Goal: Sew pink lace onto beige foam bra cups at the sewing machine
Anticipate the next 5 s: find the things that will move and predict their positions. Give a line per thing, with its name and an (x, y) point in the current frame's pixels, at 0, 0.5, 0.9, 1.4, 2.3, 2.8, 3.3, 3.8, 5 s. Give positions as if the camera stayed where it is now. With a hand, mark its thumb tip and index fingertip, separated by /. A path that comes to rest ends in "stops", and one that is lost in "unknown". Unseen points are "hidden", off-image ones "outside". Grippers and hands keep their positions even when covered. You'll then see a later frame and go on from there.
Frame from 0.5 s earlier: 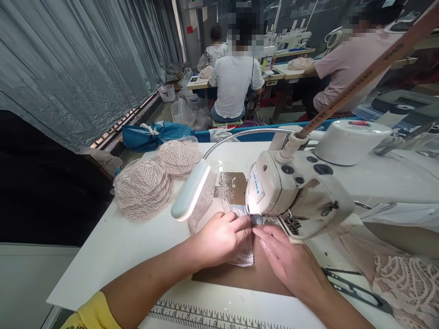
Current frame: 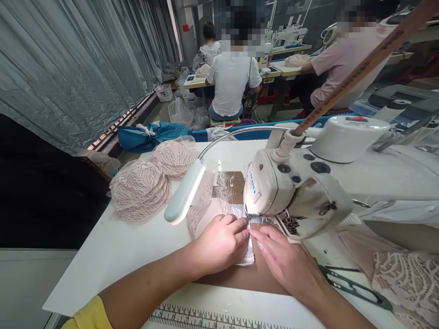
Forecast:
foam bra cup with pink lace: (225, 228) (224, 226) (226, 224) (222, 209) (217, 197) (209, 200) (227, 272) (228, 272) (229, 294)
black thread snips: (355, 288) (355, 288) (355, 288) (355, 288) (355, 288) (330, 284) (326, 267) (269, 250) (245, 248)
left hand: (247, 243)/(250, 232) (249, 246)/(252, 226) (248, 248)/(252, 231) (246, 240)/(249, 227) (238, 222)/(241, 206) (223, 218)/(228, 219) (233, 254)/(239, 220) (233, 243)/(232, 235) (244, 261)/(244, 256)
right hand: (267, 242)/(249, 229) (268, 244)/(253, 236) (265, 256)/(252, 253) (267, 254)/(249, 245) (255, 239)/(245, 226) (331, 284)/(314, 265) (335, 280)/(319, 263) (270, 253)/(255, 236) (242, 244)/(236, 244)

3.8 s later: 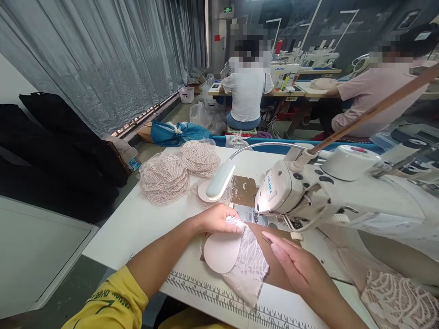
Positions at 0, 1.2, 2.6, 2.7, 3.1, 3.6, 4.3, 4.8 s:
foam bra cup with pink lace: (235, 256) (234, 270) (239, 272) (239, 271) (239, 273) (246, 276) (244, 285) (246, 285)
black thread snips: (274, 241) (254, 236) (259, 240) (260, 238) (252, 237) (262, 241) (264, 245) (260, 244)
left hand: (243, 233)/(241, 228) (251, 248)/(250, 247) (246, 243)/(239, 239) (247, 242)/(242, 240) (251, 245)/(246, 245) (237, 233)/(237, 222) (246, 244)/(243, 243) (249, 248)/(241, 249)
right hand: (274, 246)/(262, 232) (250, 235)/(244, 236) (251, 240)/(246, 234) (254, 237)/(248, 232) (250, 239)/(244, 238) (248, 239)/(247, 244) (261, 245)/(253, 234) (256, 242)/(248, 236)

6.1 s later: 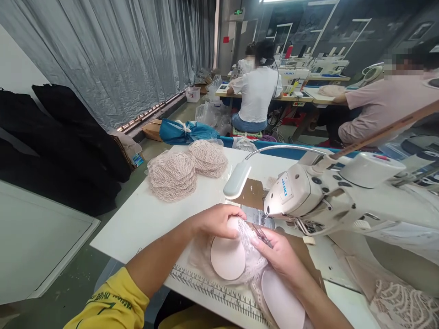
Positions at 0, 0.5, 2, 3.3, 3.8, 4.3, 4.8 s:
foam bra cup with pink lace: (230, 256) (235, 257) (234, 249) (238, 251) (237, 256) (234, 262) (220, 273)
black thread snips: (261, 235) (270, 239) hidden (257, 235) (257, 240) (268, 237) (307, 275)
left hand: (241, 237)/(247, 221) (254, 243)/(249, 241) (240, 233)/(235, 231) (255, 242)/(248, 242) (255, 248)/(236, 243) (251, 246)/(249, 244) (246, 254)/(247, 244)

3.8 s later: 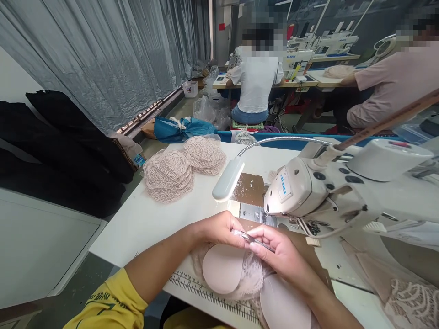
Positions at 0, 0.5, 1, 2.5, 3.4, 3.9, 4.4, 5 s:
foam bra cup with pink lace: (285, 304) (285, 304) (282, 308) (284, 301) (192, 149) (200, 149) stops
foam bra cup with pink lace: (226, 268) (225, 269) (223, 268) (224, 266) (158, 132) (164, 166) (165, 169) (165, 169)
black thread snips: (255, 241) (268, 237) (311, 278) (308, 263) (206, 151) (277, 241) outside outside
beige mesh fabric piece: hidden hidden hidden hidden hidden hidden (390, 266) (366, 297)
left hand: (253, 250)/(234, 245) (249, 248)/(248, 245) (244, 257)/(246, 245) (244, 249)/(246, 243) (136, 136)/(144, 123) (177, 186)/(181, 171) (253, 278)/(262, 266) outside
right hand: (248, 241)/(245, 240) (266, 239)/(263, 237) (293, 273)/(292, 270) (286, 257)/(288, 243) (198, 154)/(194, 146) (274, 242)/(264, 236) outside outside

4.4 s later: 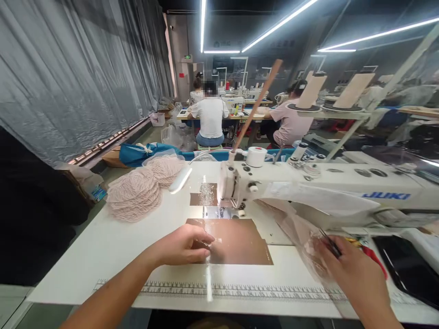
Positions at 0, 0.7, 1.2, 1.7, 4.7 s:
black thread snips: (331, 244) (312, 275) (259, 248) (228, 257) (266, 246)
foam bra cup with loose pink lace: (319, 254) (267, 312) (173, 274) (159, 275) (147, 238)
beige mesh fabric piece: (292, 224) (272, 240) (247, 233) (270, 224) (270, 224)
left hand: (208, 254)/(217, 245) (271, 279)/(271, 288) (126, 284)/(144, 278) (168, 269)/(181, 247) (170, 265)/(180, 255)
right hand: (317, 240)/(322, 246) (299, 271)/(293, 275) (260, 249)/(249, 237) (214, 253)/(207, 248) (253, 275)/(254, 268)

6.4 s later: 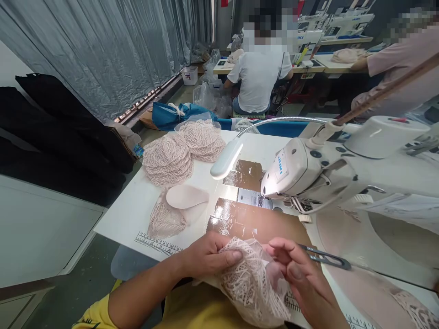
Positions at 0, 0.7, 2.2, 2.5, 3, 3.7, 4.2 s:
foam bra cup with loose pink lace: (252, 281) (262, 263) (234, 278) (233, 278) (236, 286) (248, 284) (234, 202)
left hand: (244, 256)/(238, 272) (217, 248)/(236, 246) (236, 267)/(232, 261) (235, 258)/(229, 267) (247, 276)/(240, 266) (259, 251)/(244, 251) (253, 214)/(256, 221)
right hand: (285, 257)/(267, 246) (278, 261)/(274, 258) (238, 257)/(245, 274) (243, 253)/(245, 263) (247, 259)/(252, 275) (263, 246)/(264, 257) (279, 226)/(271, 224)

